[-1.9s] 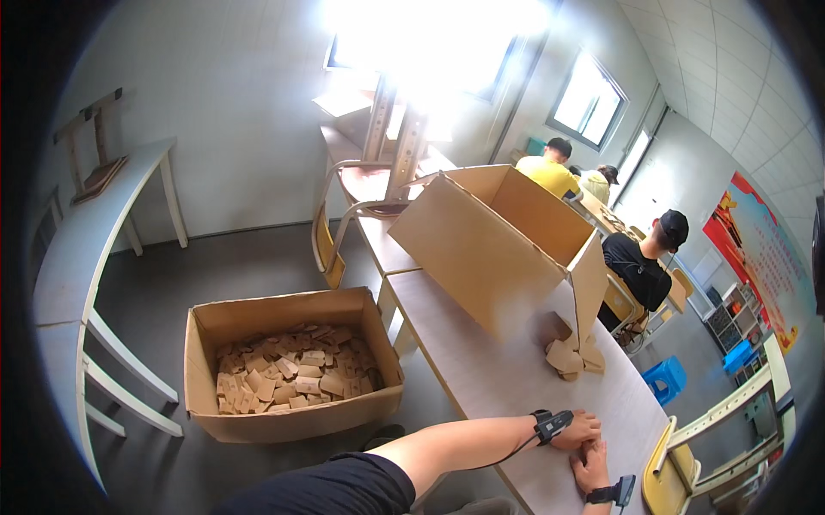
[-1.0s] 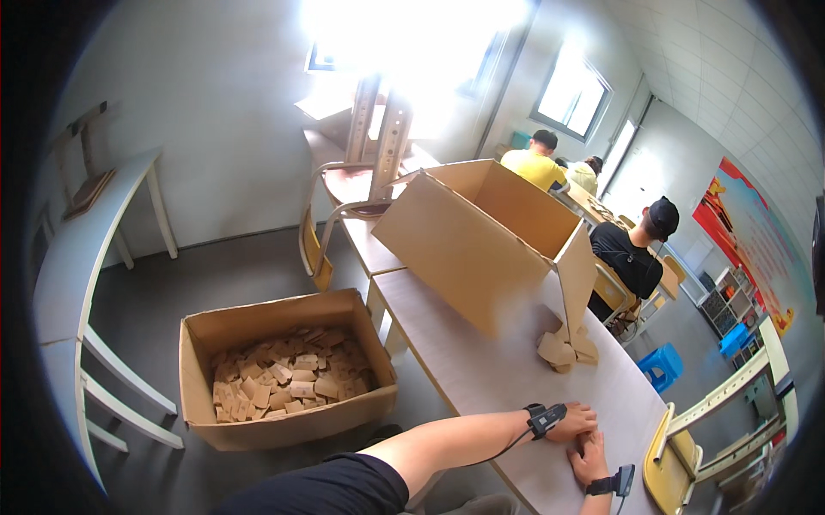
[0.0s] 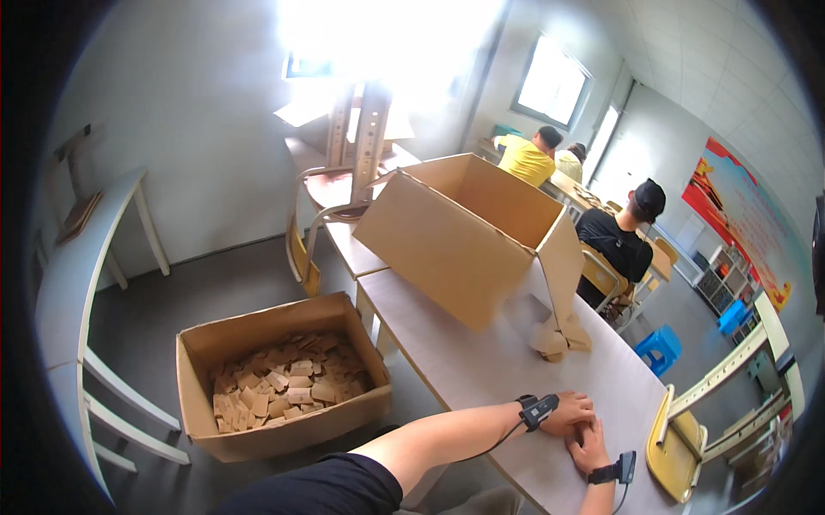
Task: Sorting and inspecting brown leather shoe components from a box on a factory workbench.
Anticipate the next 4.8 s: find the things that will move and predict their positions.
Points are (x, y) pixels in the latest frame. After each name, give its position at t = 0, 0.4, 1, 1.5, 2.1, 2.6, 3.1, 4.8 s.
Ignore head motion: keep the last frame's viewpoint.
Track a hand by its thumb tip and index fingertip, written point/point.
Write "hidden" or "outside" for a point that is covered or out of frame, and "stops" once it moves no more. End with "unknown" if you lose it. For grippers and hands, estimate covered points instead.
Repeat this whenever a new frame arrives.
left hand: (569, 429)/(589, 422) (571, 423)/(588, 422) (590, 458)/(599, 448) (578, 464)/(593, 451) (591, 450)/(593, 442) (598, 429)/(588, 428) (598, 444)/(591, 441) unknown
right hand: (569, 441)/(576, 416) (563, 442)/(574, 416) (553, 438)/(565, 412) (548, 453)/(556, 427) (553, 450)/(559, 424) (553, 455)/(570, 426) (557, 456)/(560, 441) unknown

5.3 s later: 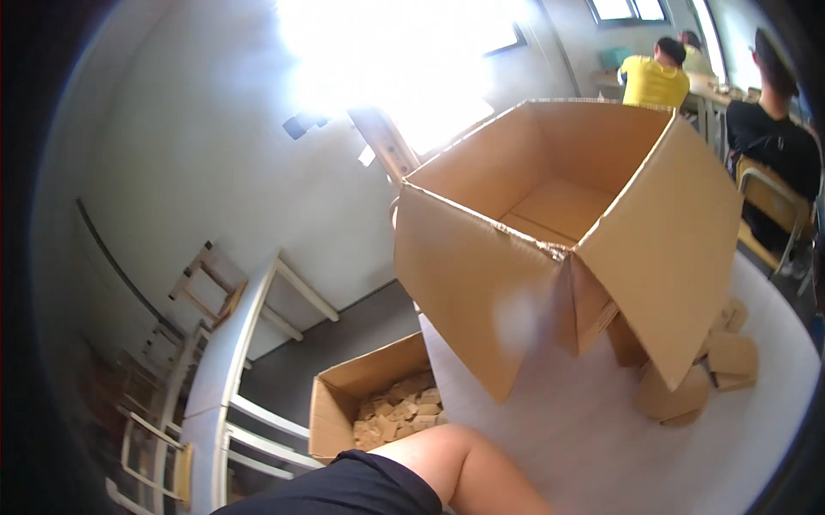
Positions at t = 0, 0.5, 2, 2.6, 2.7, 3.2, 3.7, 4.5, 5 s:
right hand: outside outside (700, 464)/(728, 425) (710, 453)/(734, 420) (705, 453)/(733, 422) (706, 453)/(725, 422) stops

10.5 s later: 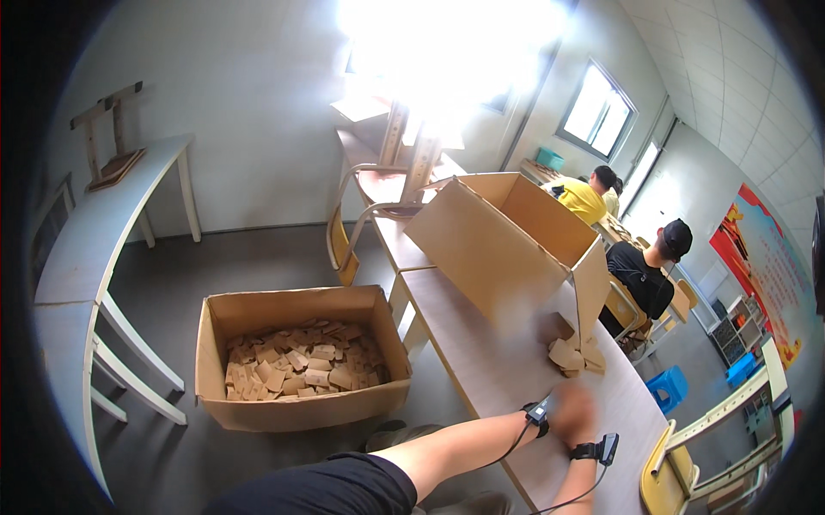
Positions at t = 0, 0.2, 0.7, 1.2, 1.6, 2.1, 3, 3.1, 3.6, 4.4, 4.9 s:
left hand: (592, 411)/(587, 405) (592, 411)/(587, 404) (591, 411)/(588, 401) (589, 412)/(585, 400) (588, 411)/(583, 401) (587, 412)/(585, 404) (578, 411)/(578, 405) (582, 416)/(582, 408) (580, 426)/(585, 416) (580, 412)/(580, 406) (587, 415)/(584, 408)

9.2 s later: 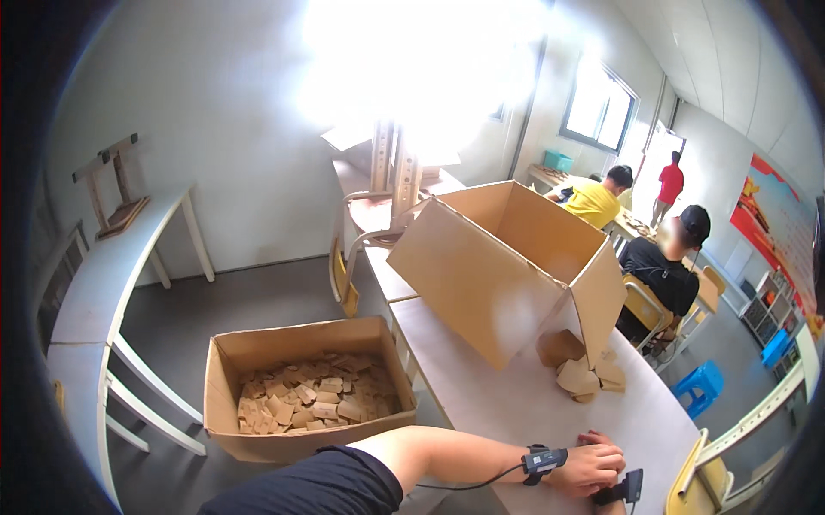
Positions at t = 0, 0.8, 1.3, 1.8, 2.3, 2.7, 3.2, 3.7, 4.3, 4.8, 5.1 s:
left hand: (596, 487)/(606, 485) (606, 469)/(614, 454) (606, 471)/(615, 458) (605, 478)/(620, 458) (599, 488)/(621, 462) (597, 495)/(616, 468) (584, 504)/(606, 476) (585, 496)/(600, 465) (591, 484)/(603, 466) (594, 479)/(596, 467) (590, 467)/(600, 452)
right hand: (582, 447)/(586, 437) (583, 455)/(591, 440) (588, 459)/(598, 443) (591, 461)/(602, 444) (589, 458)/(602, 440) (586, 459)/(602, 440) (577, 462)/(595, 442) (580, 472)/(600, 452) (578, 479)/(604, 456) (557, 489)/(579, 463) (545, 482)/(566, 455)

